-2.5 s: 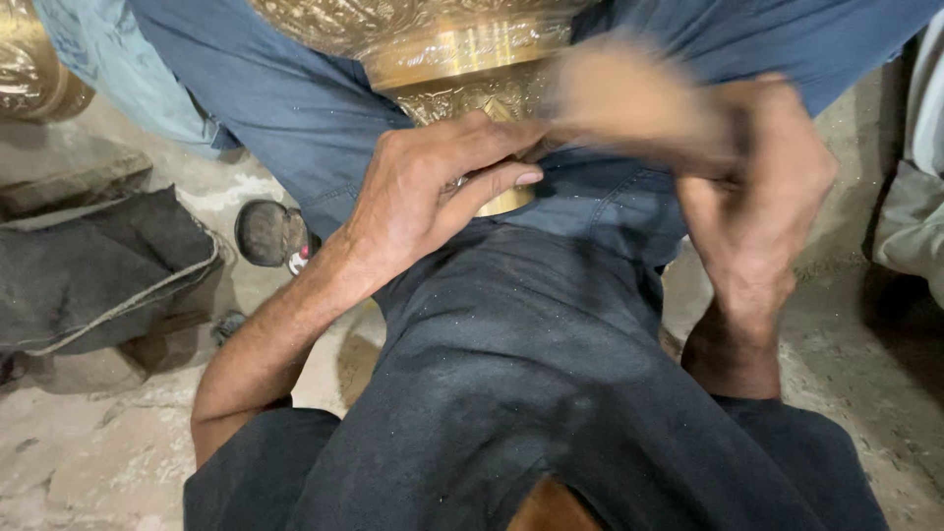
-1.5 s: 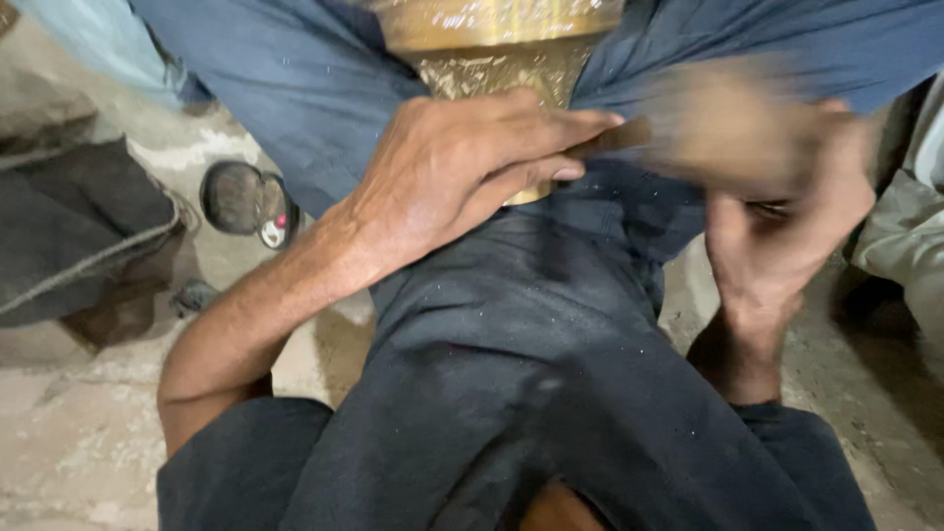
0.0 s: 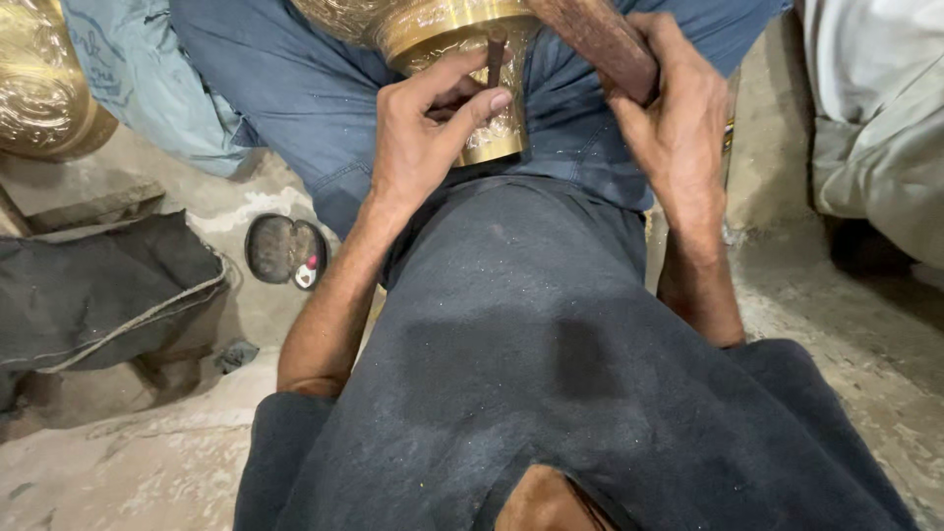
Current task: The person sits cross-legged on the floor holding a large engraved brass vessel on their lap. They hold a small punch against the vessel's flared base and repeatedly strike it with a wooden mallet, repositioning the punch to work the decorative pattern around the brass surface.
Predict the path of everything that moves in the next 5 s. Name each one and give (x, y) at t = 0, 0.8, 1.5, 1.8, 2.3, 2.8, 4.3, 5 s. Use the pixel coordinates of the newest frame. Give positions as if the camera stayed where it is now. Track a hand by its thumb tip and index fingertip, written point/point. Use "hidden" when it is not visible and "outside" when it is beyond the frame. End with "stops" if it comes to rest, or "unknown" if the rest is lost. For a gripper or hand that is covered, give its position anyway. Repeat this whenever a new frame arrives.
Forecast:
small metal punch: (494, 71) (513, 70) (516, 66) (513, 68) (516, 69) (496, 71) (185, 139) (420, 65)
flat wooden mallet: (602, 40) (671, 35) (606, 25) (646, 15) (665, 24) (644, 18) outside outside
large engraved brass vessel: (450, 37) (453, 37) (446, 35) (450, 23) (457, 28) (449, 43) (437, 23) (436, 20)
left hand: (498, 102)/(482, 62) (514, 103)/(503, 58) (515, 99)/(505, 54) (512, 105)/(503, 60) (514, 107)/(504, 68) (494, 110)/(486, 64) (209, 123)/(188, 116) (438, 88)/(411, 55)
right hand: (609, 77)/(628, 36) (630, 56)/(656, 33) (638, 57)/(661, 23) (632, 59)/(666, 19) (622, 63)/(660, 11) (618, 65)/(634, 24) outside outside

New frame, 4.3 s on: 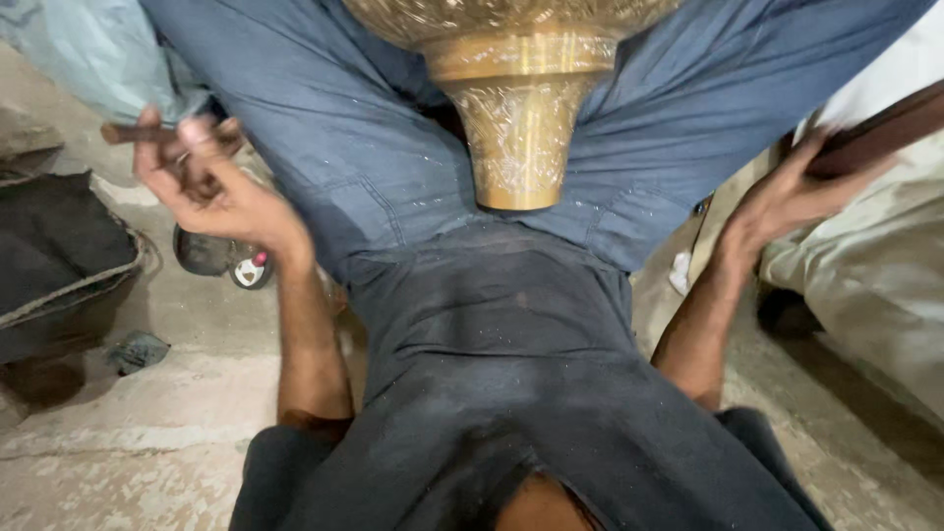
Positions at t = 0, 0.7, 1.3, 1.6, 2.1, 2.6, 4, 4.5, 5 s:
small metal punch: (159, 134) (512, 120) (524, 122) (525, 122) (527, 125) (530, 125) (534, 121) (538, 128) (540, 134)
flat wooden mallet: (882, 133) (804, 87) (607, 51) (613, 45) (646, 38) (637, 38) (623, 49) (625, 69) (615, 77)
large engraved brass vessel: (516, 59) (517, 56) (495, 64) (484, 61) (504, 60) (505, 59) (499, 56) (505, 23) (504, 18)
left hand: (199, 119)/(167, 103) (526, 150)/(505, 107) (540, 148)/(516, 115) (540, 151)/(518, 112) (540, 155)/(518, 107) (544, 158)/(524, 113) (551, 150)/(527, 108) (552, 149)/(526, 112) (555, 154)/(528, 120)
right hand: (817, 113)/(890, 123) (753, 99)/(848, 55) (722, 78)/(744, 46) (732, 67)/(765, 57) (733, 83)/(787, 45) (731, 94)/(783, 62) (749, 83)/(776, 51) (752, 63)/(782, 43) (729, 86)/(761, 35)

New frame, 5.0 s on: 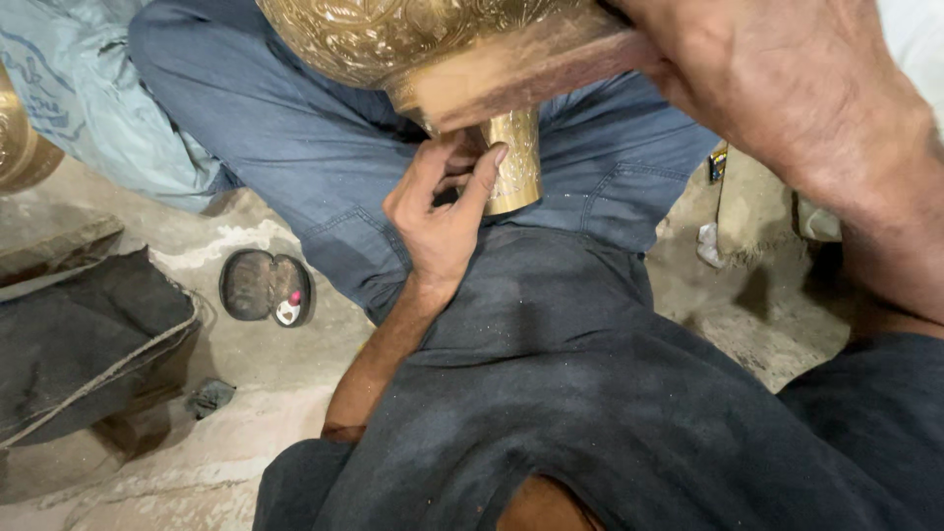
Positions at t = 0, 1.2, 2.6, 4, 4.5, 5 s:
small metal punch: (478, 140) (474, 141) (474, 137) (473, 133) (476, 138) (246, 107)
flat wooden mallet: (531, 74) (537, 64) (549, 67) (548, 63) (557, 66) (649, 59)
left hand: (497, 155)/(463, 130) (495, 156)/(463, 129) (494, 153)/(466, 122) (493, 155)/(466, 123) (492, 160)/(465, 131) (269, 108)/(244, 84)
right hand: (641, 57)/(654, 2) (651, 58)/(673, 20) (648, 40)/(671, 15) (657, 44)/(675, 19) (660, 51)/(672, 13) (622, 145)/(674, 118)

